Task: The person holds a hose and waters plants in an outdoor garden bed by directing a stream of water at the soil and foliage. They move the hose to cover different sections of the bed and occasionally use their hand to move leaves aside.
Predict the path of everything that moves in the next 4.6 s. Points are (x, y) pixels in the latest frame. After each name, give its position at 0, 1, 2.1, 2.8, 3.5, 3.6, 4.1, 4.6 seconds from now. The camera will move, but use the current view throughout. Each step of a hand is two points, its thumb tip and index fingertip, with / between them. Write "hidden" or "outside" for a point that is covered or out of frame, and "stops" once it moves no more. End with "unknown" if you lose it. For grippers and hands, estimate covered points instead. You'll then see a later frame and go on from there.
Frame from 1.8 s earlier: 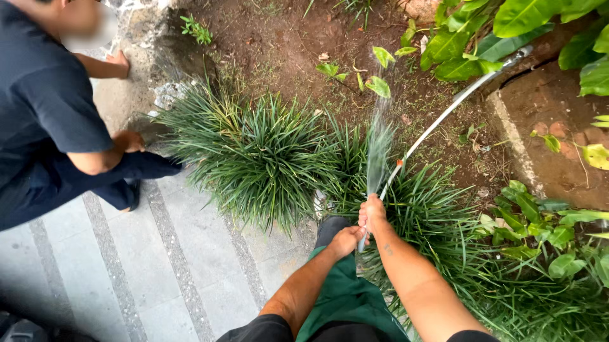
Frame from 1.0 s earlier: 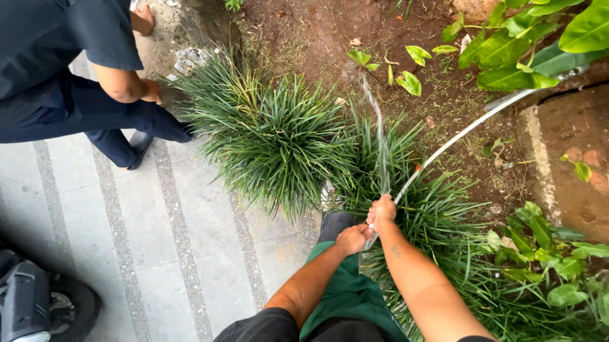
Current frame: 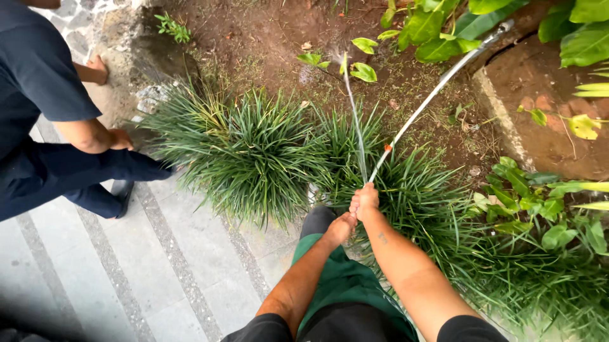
white garden hose: (388, 149) (395, 143) (431, 133) (431, 132) (440, 135) (441, 138) (443, 142) (446, 145)
left hand: (355, 214)/(357, 225) (355, 213)/(358, 224) (386, 198)/(393, 201) (390, 199)/(399, 205) (398, 205)/(405, 204) (398, 207)/(405, 206) (395, 209)/(403, 208) (404, 212)/(412, 212)
right hand: (369, 184)/(362, 195) (368, 185)/(360, 195) (370, 169)/(371, 186) (370, 171)/(374, 188) (370, 176)/(378, 193) (371, 175)/(377, 193) (373, 175)/(378, 196) (375, 182)/(381, 199)

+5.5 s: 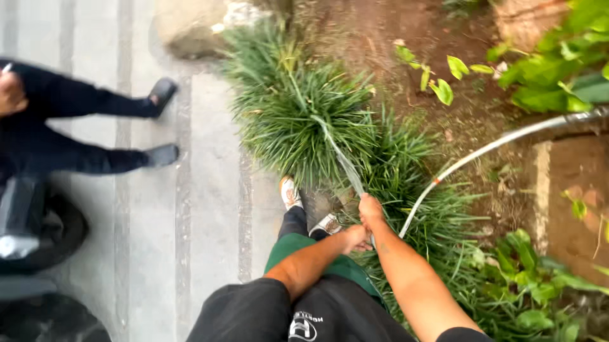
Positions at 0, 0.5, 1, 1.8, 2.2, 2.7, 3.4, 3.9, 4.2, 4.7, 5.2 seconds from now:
white garden hose: (436, 181) (425, 171) (430, 171) (432, 175) (432, 174) (421, 167) (422, 162) (423, 170) (414, 169) (392, 152) (394, 154)
left hand: (377, 229)/(381, 234) (368, 226)/(374, 237) (369, 224)/(374, 231) (369, 218)/(377, 224) (377, 222)/(384, 236) (377, 230)/(380, 237) (369, 217)/(374, 222) (381, 236)/(384, 244) (377, 243)/(376, 249) (354, 219)/(352, 230) (347, 216)/(345, 226)
right hand: (366, 193)/(361, 211) (360, 195)/(357, 212) (356, 188)/(355, 208) (359, 181)/(357, 200) (369, 193)/(366, 210) (368, 196)/(365, 213) (356, 179)/(355, 199) (379, 203)/(375, 216) (379, 209)/(375, 220) (371, 191)/(362, 201) (367, 190)/(357, 197)

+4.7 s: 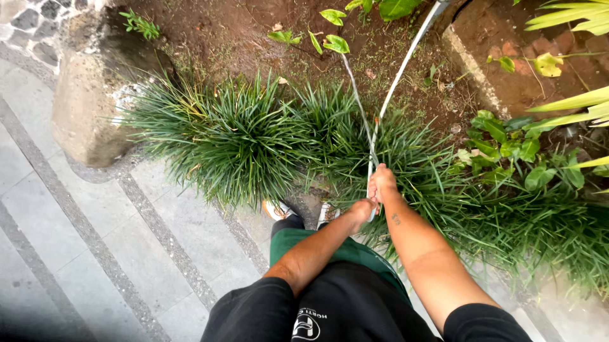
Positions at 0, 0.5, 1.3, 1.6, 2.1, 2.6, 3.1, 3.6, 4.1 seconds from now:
left hand: (377, 198)/(381, 209) (369, 199)/(373, 209) (369, 202)/(372, 211) (366, 200)/(367, 208) (368, 198)/(366, 199) (374, 191)/(372, 193) (379, 183)/(376, 185) stops
right hand: (378, 165)/(376, 178) (374, 166)/(369, 178) (375, 168)/(368, 181) (384, 169)/(376, 179) (389, 169)/(380, 176) (400, 159)/(389, 168) (409, 155)/(397, 164) stops

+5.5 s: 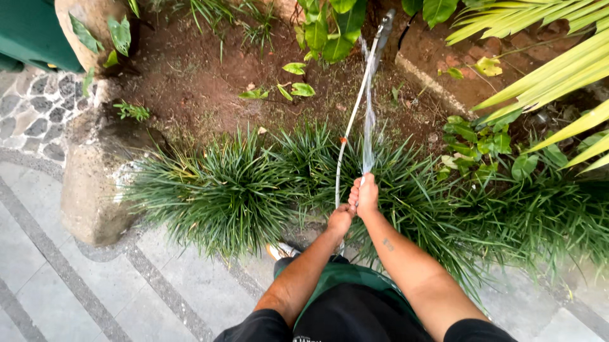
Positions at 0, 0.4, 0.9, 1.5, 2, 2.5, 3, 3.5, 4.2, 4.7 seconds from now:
left hand: (354, 207)/(354, 211) (356, 209)/(356, 213) (355, 204)/(355, 207) (356, 193)/(358, 196) (358, 190)/(360, 193) (359, 187)/(361, 190) (359, 186)/(360, 188) (357, 188)/(359, 191) (356, 194)/(354, 199) (354, 206)/(350, 213)
right hand: (368, 175)/(359, 186) (369, 179)/(361, 189) (372, 173)/(363, 184) (377, 160)/(365, 173) (379, 156)/(368, 169) (380, 154)/(368, 167) (377, 151)/(367, 166) (376, 153)/(365, 168) (376, 162)/(366, 174) (370, 178)/(364, 186)

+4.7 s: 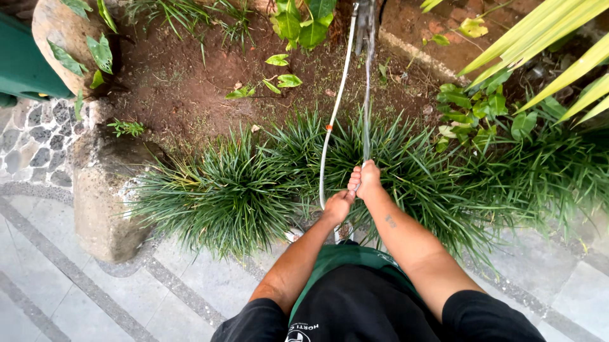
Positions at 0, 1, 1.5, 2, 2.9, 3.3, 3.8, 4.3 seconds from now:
white garden hose: (329, 128) (290, 100) (277, 106) (284, 107) (279, 117) (265, 109) (300, 120) (281, 124)
left hand: (353, 192)/(350, 199) (281, 203)/(274, 201) (277, 211)/(273, 209) (284, 215)/(279, 214) (289, 211)/(287, 212) (282, 216)/(284, 216) (293, 219)/(294, 215) (265, 218)/(269, 217)
right hand: (366, 162)/(360, 171) (301, 201)/(299, 202) (303, 209)/(301, 210) (318, 203)/(306, 205) (323, 190)/(315, 195) (311, 208)/(308, 210) (283, 166)/(289, 178) (258, 157)/(268, 169)

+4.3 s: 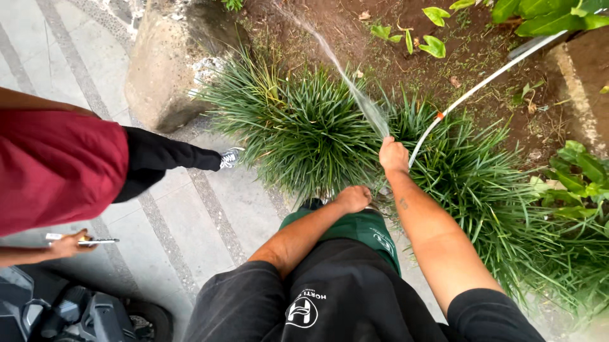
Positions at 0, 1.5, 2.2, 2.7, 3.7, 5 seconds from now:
white garden hose: (441, 116) (473, 125) (476, 133) (477, 140) (479, 150) (493, 160)
left hand: (367, 201)/(369, 201) (420, 261)/(414, 253) (416, 260)/(407, 252) (409, 258)/(401, 251) (415, 264)/(406, 255) (426, 289)/(419, 280)
right hand: (391, 137)/(390, 152) (458, 258)/(449, 258) (447, 259)/(439, 256) (422, 254)/(421, 257) (429, 261)/(427, 260) (445, 289)/(441, 283)

